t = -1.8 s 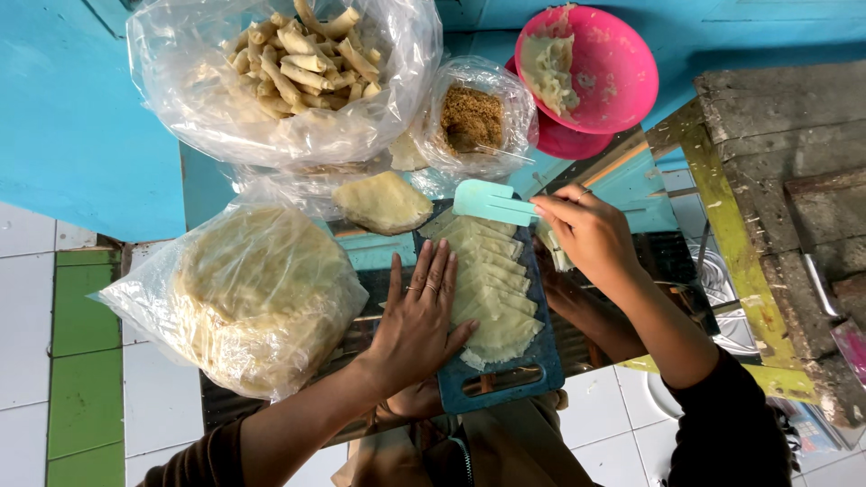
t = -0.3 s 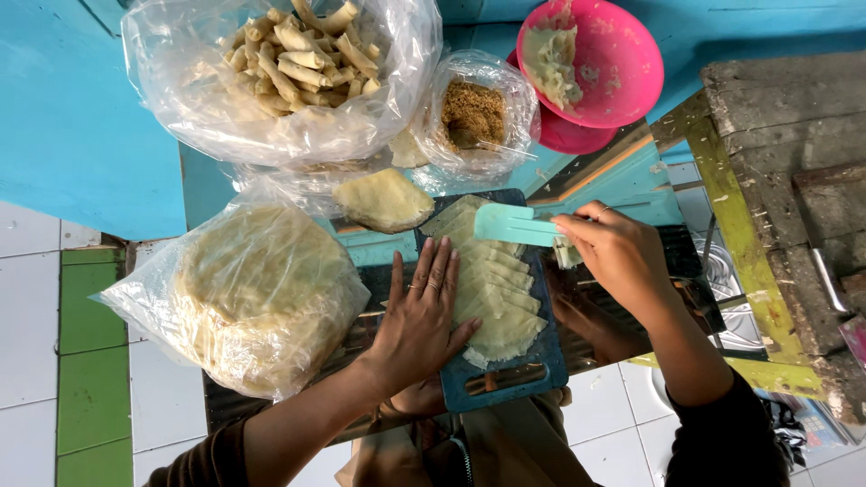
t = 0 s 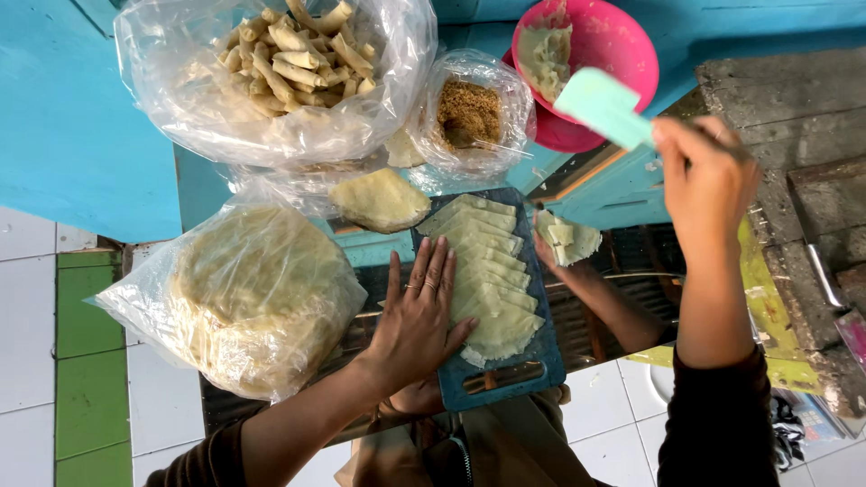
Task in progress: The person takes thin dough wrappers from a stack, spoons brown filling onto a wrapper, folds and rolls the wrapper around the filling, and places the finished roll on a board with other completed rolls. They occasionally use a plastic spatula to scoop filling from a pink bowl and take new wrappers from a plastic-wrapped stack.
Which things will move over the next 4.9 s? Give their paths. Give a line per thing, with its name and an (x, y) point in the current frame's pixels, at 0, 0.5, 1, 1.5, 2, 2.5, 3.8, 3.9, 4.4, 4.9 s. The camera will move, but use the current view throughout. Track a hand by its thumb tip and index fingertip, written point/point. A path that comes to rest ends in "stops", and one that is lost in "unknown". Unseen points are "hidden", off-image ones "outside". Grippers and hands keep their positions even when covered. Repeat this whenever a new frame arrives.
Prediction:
mint green plastic spatula: (633, 131) (629, 102) (623, 113) (552, 220) (574, 217) (536, 238) (545, 291) (548, 288) (564, 293) (553, 322)
right hand: (661, 140)/(657, 133) (646, 108)/(642, 100) (647, 117)/(640, 112) (578, 227)/(574, 214) (597, 223)/(583, 213) (553, 240)/(547, 224) (572, 297)/(563, 277) (573, 294)/(564, 274) (584, 305)/(578, 286) (583, 329)/(573, 309)

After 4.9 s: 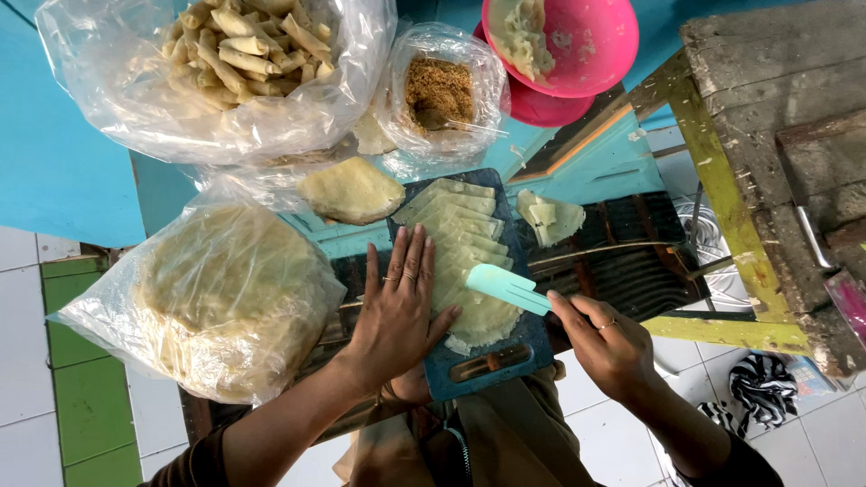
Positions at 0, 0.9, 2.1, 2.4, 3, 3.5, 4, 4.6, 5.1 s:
mint green plastic spatula: (540, 303) (567, 295) (546, 224) (551, 213) (542, 257) (535, 225) (606, 136) (603, 70) (603, 70)
left hand: (458, 307)/(427, 241) (466, 316)/(427, 239) (475, 322)/(430, 240) (476, 322)/(431, 240) (474, 323)/(430, 241) (474, 323)/(430, 242) (474, 323)/(428, 241) (453, 297)/(448, 248) (456, 305)/(438, 301)
right hand: (571, 308)/(559, 289) (590, 307)/(582, 291) (568, 231)/(559, 220) (575, 223)/(566, 213) (565, 266)/(559, 251) (562, 235)/(555, 220) (627, 142)/(629, 128) (508, 130)/(522, 113) (491, 132)/(498, 114)

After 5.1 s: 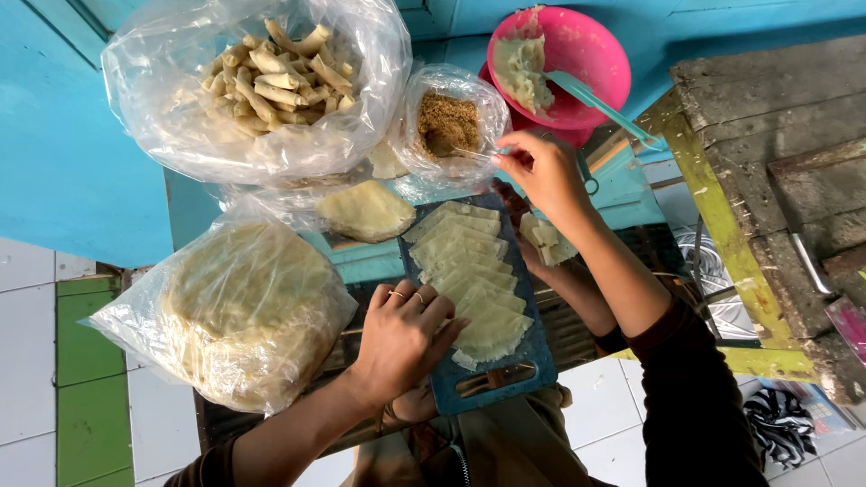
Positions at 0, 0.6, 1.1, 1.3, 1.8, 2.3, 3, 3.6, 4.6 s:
small clear plastic spoon: (474, 154) (491, 137) (472, 151) (471, 148) (465, 149) (470, 148) (488, 139) (519, 332) (515, 341)
left hand: (463, 323)/(445, 318) (457, 333)/(451, 319) (458, 333)/(456, 322) (456, 333)/(455, 320) (460, 333)/(456, 326) (463, 338)/(464, 316) (459, 336)/(463, 310) (467, 385)/(463, 313) (479, 361)/(463, 313)
right hand: (495, 160)/(502, 144) (522, 144)/(520, 139) (502, 158)/(500, 151) (501, 154)/(496, 149) (497, 157)/(490, 149) (504, 156)/(497, 148) (531, 153)/(524, 144) (569, 341)/(559, 326) (560, 346)/(558, 333)

